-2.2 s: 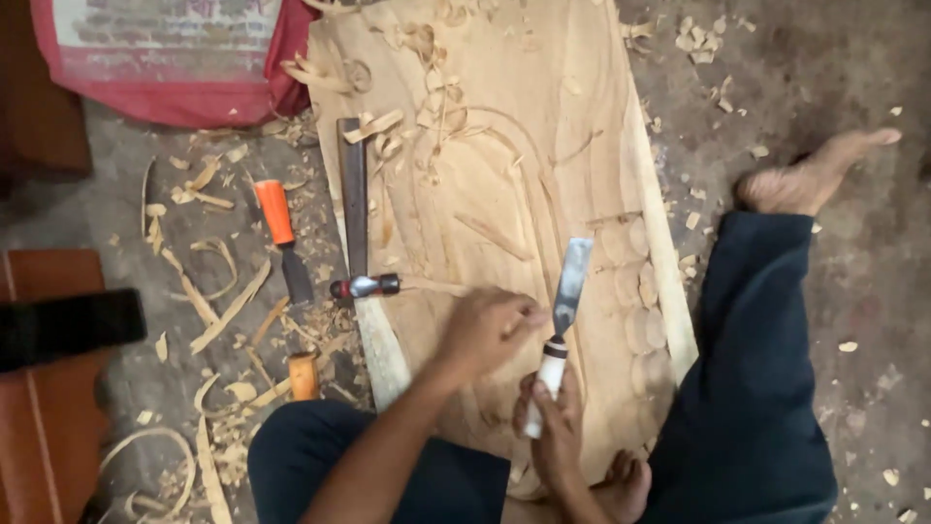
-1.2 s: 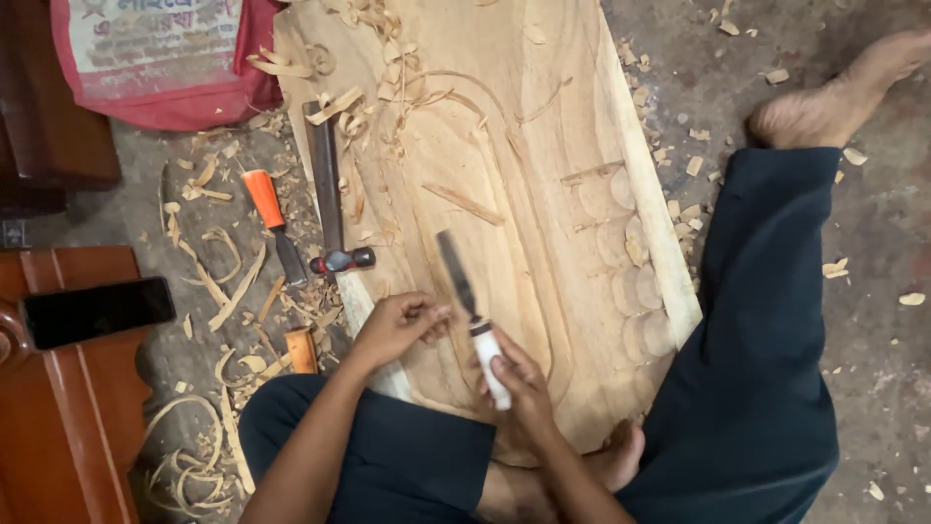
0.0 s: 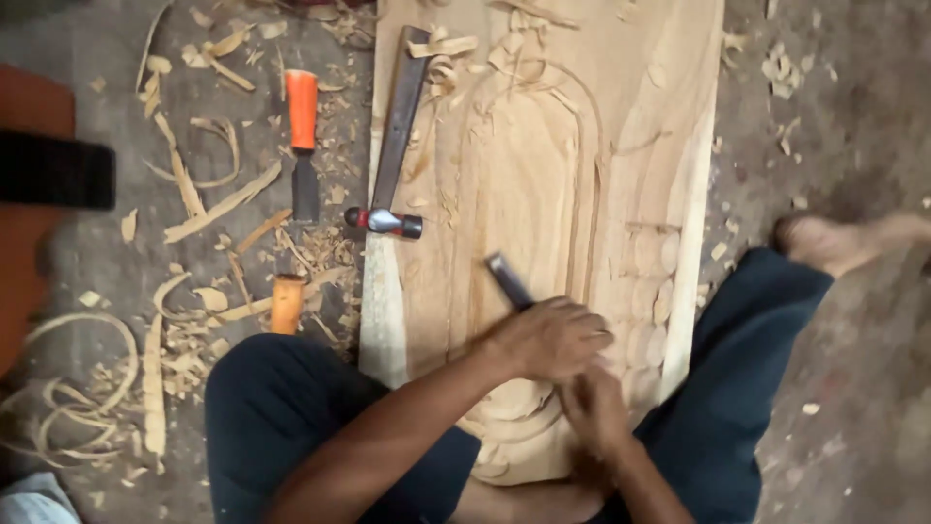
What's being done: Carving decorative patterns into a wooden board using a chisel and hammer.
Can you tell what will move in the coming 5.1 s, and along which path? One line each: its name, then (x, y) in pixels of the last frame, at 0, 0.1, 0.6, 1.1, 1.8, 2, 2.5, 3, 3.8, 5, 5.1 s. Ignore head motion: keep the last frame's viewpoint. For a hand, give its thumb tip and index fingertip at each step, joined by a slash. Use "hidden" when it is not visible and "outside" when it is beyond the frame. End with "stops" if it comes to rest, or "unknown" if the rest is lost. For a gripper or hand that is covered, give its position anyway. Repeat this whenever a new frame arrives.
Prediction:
white-handled chisel: (535, 322) (535, 336) (532, 344) (527, 347) (520, 302) (517, 286) (508, 261) (536, 331) (532, 320) stops
left hand: (603, 367)/(605, 352) (597, 355)/(584, 343) (586, 352)/(547, 351) (585, 352)/(545, 353) (577, 310)/(537, 314) (575, 292)/(529, 300) (572, 269)/(528, 274) (585, 364)/(559, 350) (594, 331)/(549, 335) (600, 329)/(552, 329) (598, 322)/(553, 325)
right hand: (560, 382)/(568, 362) (556, 388)/(563, 366) (549, 391)/(548, 370) (544, 392)/(541, 368) (532, 356)/(532, 335) (528, 341)/(533, 314) (515, 316)/(528, 282) (552, 377)/(555, 359) (553, 366)/(550, 341) stops

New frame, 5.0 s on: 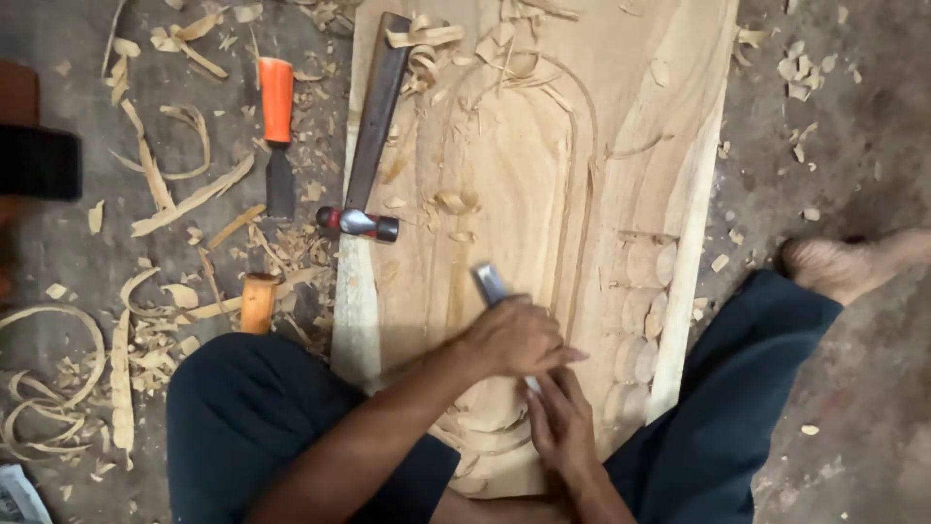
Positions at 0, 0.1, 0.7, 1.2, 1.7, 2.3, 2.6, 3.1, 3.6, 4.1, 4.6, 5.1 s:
white-handled chisel: (514, 338) (514, 339) (513, 318) (511, 292) (549, 298) (557, 314) (531, 310) (512, 316) (506, 300) (505, 273) (500, 294) (505, 280)
left hand: (582, 361)/(533, 355) (580, 354)/(534, 350) (579, 328)/(531, 329) (579, 299)/(524, 303) (565, 297)/(539, 286) (394, 61)/(377, 81) (511, 230)/(496, 158) (567, 360)/(527, 349) (567, 330)/(526, 322) (562, 306)/(521, 302) (546, 311)/(521, 313) (552, 296)/(522, 300)
right hand: (534, 391)/(534, 366) (534, 391)/(532, 364) (529, 371)/(531, 342) (522, 342)/(528, 314) (546, 343)/(563, 303) (545, 357)/(571, 316) (531, 360)/(546, 322) (516, 371)/(513, 361) (514, 349)/(513, 340) (512, 327)/(512, 317) (556, 375)/(554, 357) (507, 330)/(512, 309)

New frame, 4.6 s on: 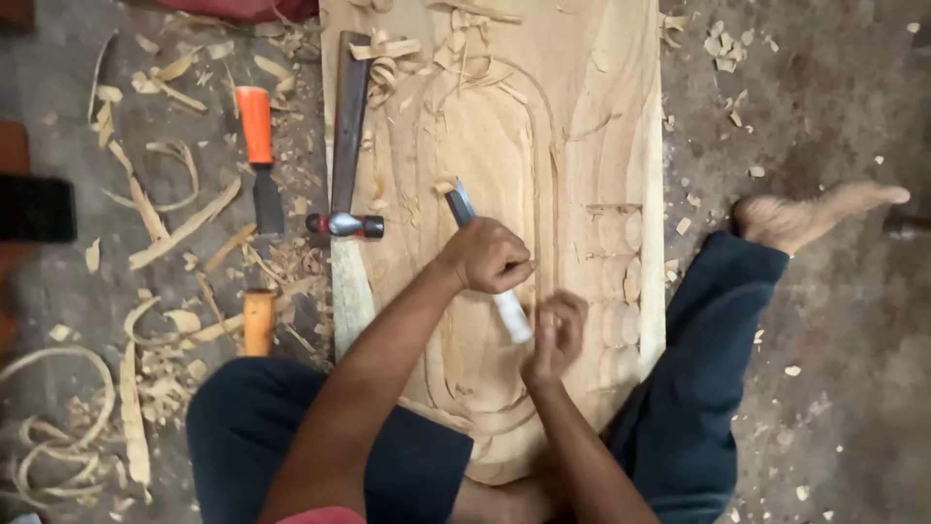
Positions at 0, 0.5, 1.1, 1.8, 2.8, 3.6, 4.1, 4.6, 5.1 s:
white-handled chisel: (487, 262) (490, 247) (560, 288) (511, 295) (501, 265) (494, 218) (493, 290) (484, 267) (486, 259)
left hand: (531, 271)/(508, 277) (534, 252)/(508, 262) (464, 160)/(450, 165) (556, 312)/(539, 306) (558, 272)/(522, 276) (555, 221)/(518, 228) (550, 295)/(515, 299) (544, 260)/(504, 271) (549, 252)/(506, 264)
right hand: (548, 327)/(544, 313) (498, 294)/(500, 277) (546, 332)/(559, 304) (532, 336)/(534, 312) (524, 315)/(523, 289) (510, 268)/(513, 239) (509, 338)/(512, 314) (497, 318)/(500, 287) (498, 310)/(503, 281)

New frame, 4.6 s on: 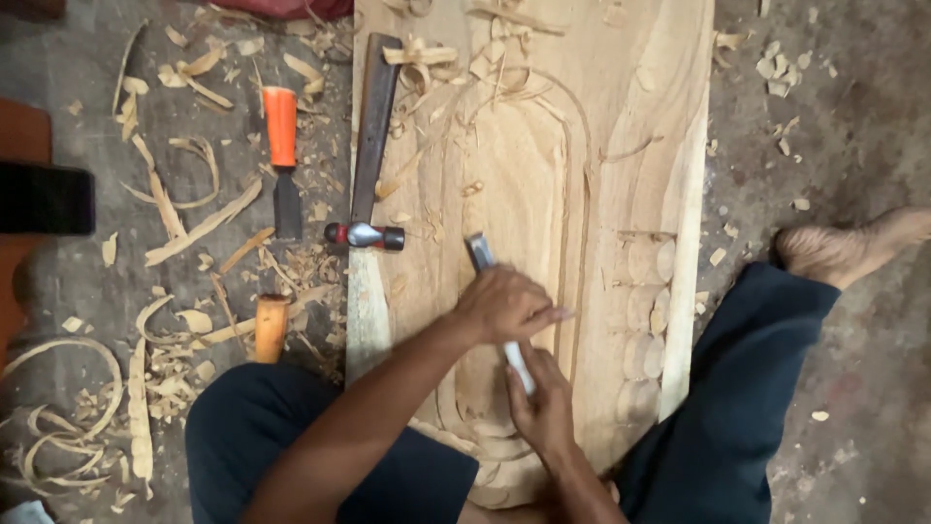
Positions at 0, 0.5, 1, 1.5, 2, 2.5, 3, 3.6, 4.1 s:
white-handled chisel: (502, 314) (505, 305) (504, 277) (602, 322) outside outside outside outside outside
left hand: (567, 313)/(523, 320) (573, 307)/(525, 313) (574, 281)/(527, 291) (504, 235)/(500, 185) (432, 159)/(402, 106) (447, 471)/(456, 427) outside outside (229, 513)/(240, 444)
right hand: (513, 370)/(518, 337) (515, 361)/(521, 330) (510, 330)/(522, 298) (590, 373)/(606, 326) outside outside outside outside (861, 353)/(906, 360)

